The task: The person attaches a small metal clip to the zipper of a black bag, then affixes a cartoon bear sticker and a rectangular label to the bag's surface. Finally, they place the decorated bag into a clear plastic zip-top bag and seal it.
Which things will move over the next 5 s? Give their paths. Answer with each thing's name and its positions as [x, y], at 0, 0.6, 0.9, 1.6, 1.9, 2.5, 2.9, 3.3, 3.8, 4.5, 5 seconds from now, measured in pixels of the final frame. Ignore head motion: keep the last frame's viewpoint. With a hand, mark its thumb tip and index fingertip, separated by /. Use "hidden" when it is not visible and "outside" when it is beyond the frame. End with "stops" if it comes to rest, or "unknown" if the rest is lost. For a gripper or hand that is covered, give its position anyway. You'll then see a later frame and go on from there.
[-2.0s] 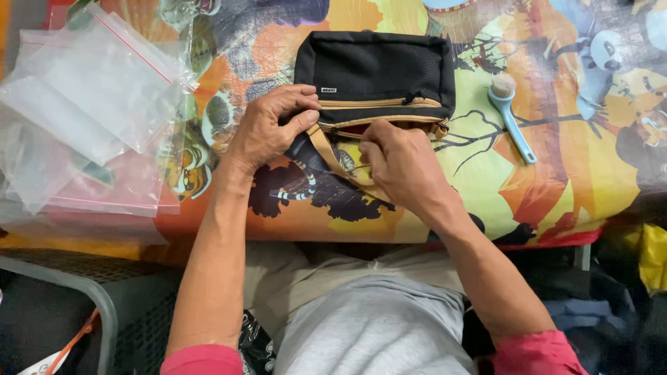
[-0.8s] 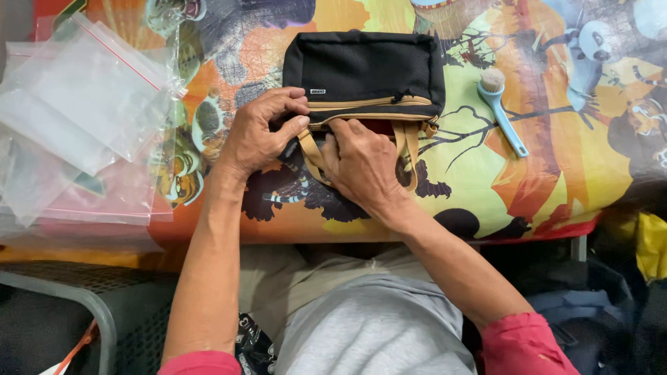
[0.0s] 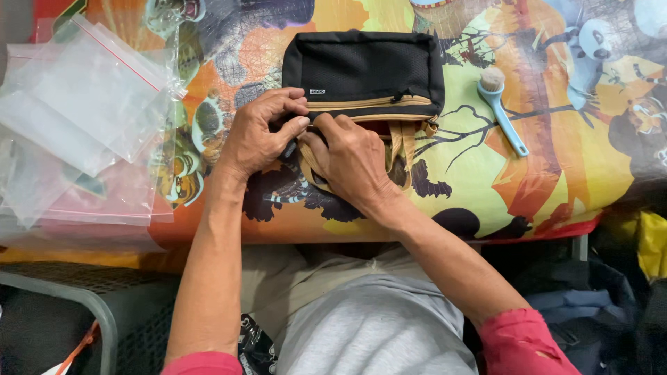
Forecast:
left hand: [306, 120]/[310, 111] [306, 118]/[308, 114] [386, 131]/[377, 107] [392, 109]/[385, 105] [388, 124]/[384, 114] [388, 107]/[390, 95] [384, 102]/[384, 87] [382, 106]/[383, 91] [385, 112]/[382, 92] [390, 114]/[383, 97] [395, 117]/[385, 98]
right hand: [308, 135]/[319, 130] [415, 112]/[418, 114] [398, 134]/[411, 97] [405, 114]/[414, 90] [430, 114]/[430, 96] [431, 115]/[434, 95] [429, 112]/[430, 97] [425, 118]/[431, 98] [426, 120]/[429, 99] [429, 122]/[432, 99] [434, 117]/[436, 97]

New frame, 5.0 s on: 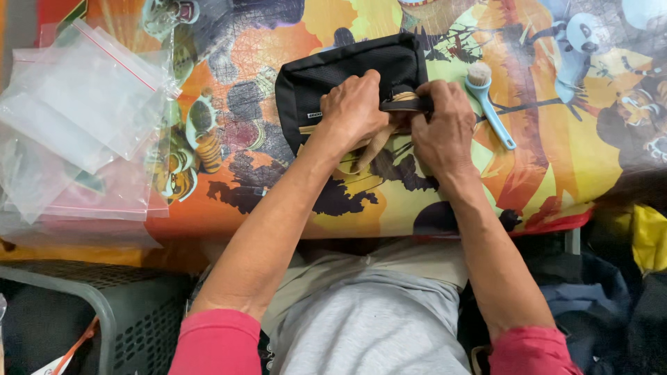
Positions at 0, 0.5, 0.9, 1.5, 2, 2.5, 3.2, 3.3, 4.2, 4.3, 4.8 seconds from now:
black zippered bag with tan strap: [352, 92] [358, 92] [355, 93] [355, 91] [338, 96] stops
left hand: [382, 112]/[372, 94] [378, 92]/[369, 111] [342, 153]/[342, 133] [357, 140]/[356, 138] [377, 145]/[376, 120] [375, 126]/[374, 118] [376, 120]/[366, 119] [374, 122]/[366, 120] [378, 125]/[382, 118] [375, 125]/[381, 119] [378, 136]/[380, 129]
right hand: [420, 112]/[421, 92] [408, 119]/[412, 118] [353, 149]/[376, 146] [377, 139]/[385, 136] [434, 109]/[439, 103] [397, 120]/[402, 94] [390, 131]/[409, 120] [395, 123]/[408, 116] [404, 110]/[402, 89] [404, 112]/[402, 95] [408, 120]/[415, 100]

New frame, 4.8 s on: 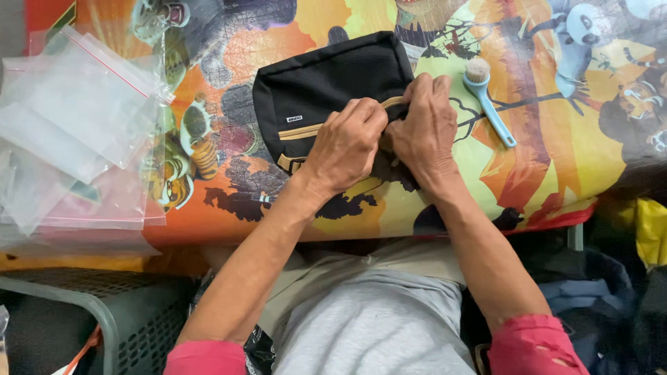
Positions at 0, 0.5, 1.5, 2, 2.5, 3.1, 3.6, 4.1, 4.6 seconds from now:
small metal chain clip: hidden hidden hidden hidden hidden hidden hidden outside [378, 24]
left hand: [376, 137]/[378, 131] [377, 131]/[374, 123] [375, 129]/[375, 124] [361, 140]/[364, 134] [382, 151]/[373, 106] [392, 146]/[374, 64] [391, 139]/[380, 64] [390, 123]/[380, 67] [374, 51]/[370, 23]
right hand: [407, 120]/[413, 99] [400, 120]/[416, 93] [390, 126]/[402, 137] [402, 136]/[406, 127] [371, 120]/[372, 103] [395, 75]/[392, 62] outside outside outside

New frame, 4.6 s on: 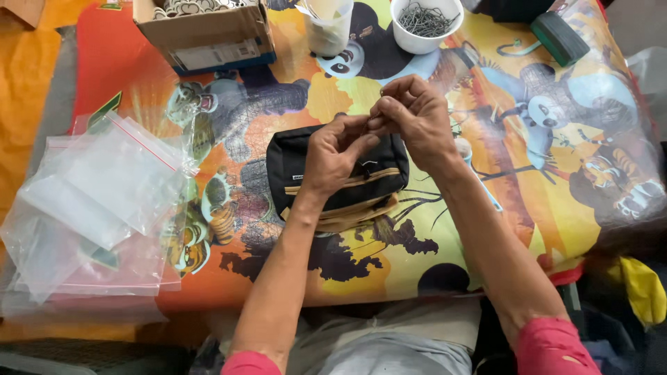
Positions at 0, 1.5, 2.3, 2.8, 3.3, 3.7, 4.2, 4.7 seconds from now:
small metal chain clip: [379, 117] [345, 128] [350, 140] [349, 136] [348, 126] [351, 131] [357, 133] [378, 202]
left hand: [377, 137]/[373, 116] [345, 116]/[342, 106] [345, 120]/[329, 108] [343, 118]/[329, 110] [341, 118]/[330, 108] [343, 123]/[331, 115] [353, 127]/[343, 120] [378, 206]/[377, 198]
right hand: [381, 100]/[383, 92] [344, 135]/[345, 132] [347, 139]/[348, 133] [352, 124]/[345, 131] [351, 130]/[350, 133] [346, 142]/[350, 122] [359, 134]/[357, 133] [421, 185]/[420, 187]

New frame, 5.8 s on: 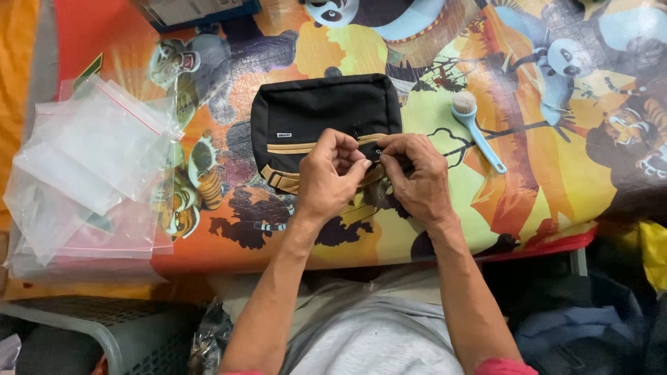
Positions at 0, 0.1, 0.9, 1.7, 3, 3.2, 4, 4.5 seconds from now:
left hand: [365, 163]/[356, 147] [364, 159]/[356, 143] [362, 148]/[353, 140] [366, 152]/[365, 137] [357, 152]/[353, 152] [356, 156]/[354, 154] [366, 163]/[363, 159] [362, 155]/[359, 145]
right hand: [382, 153]/[384, 155] [383, 153]/[384, 155] [385, 164]/[382, 163] [378, 158]/[376, 162] [375, 157]/[375, 152] [374, 160]/[375, 156] [373, 159]/[371, 159] [375, 160]/[371, 162]

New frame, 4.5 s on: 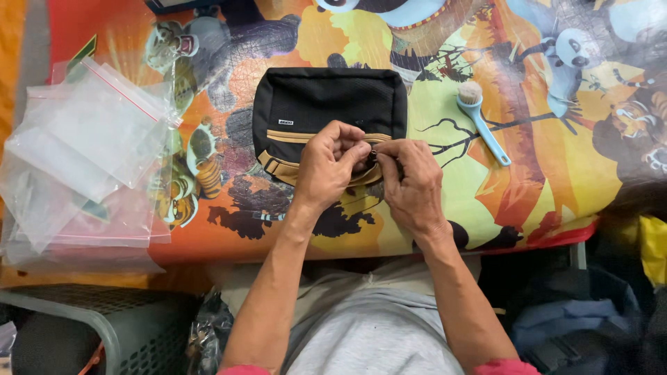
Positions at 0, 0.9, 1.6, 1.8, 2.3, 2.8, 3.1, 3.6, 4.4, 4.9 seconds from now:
left hand: [366, 146]/[364, 136] [372, 137]/[367, 134] [375, 135]/[367, 132] [374, 136]/[368, 132] [376, 151]/[380, 144] [375, 151]/[378, 145] [373, 147]/[375, 149] [375, 148]/[379, 149] [370, 145]/[370, 141] [369, 144]/[371, 140]

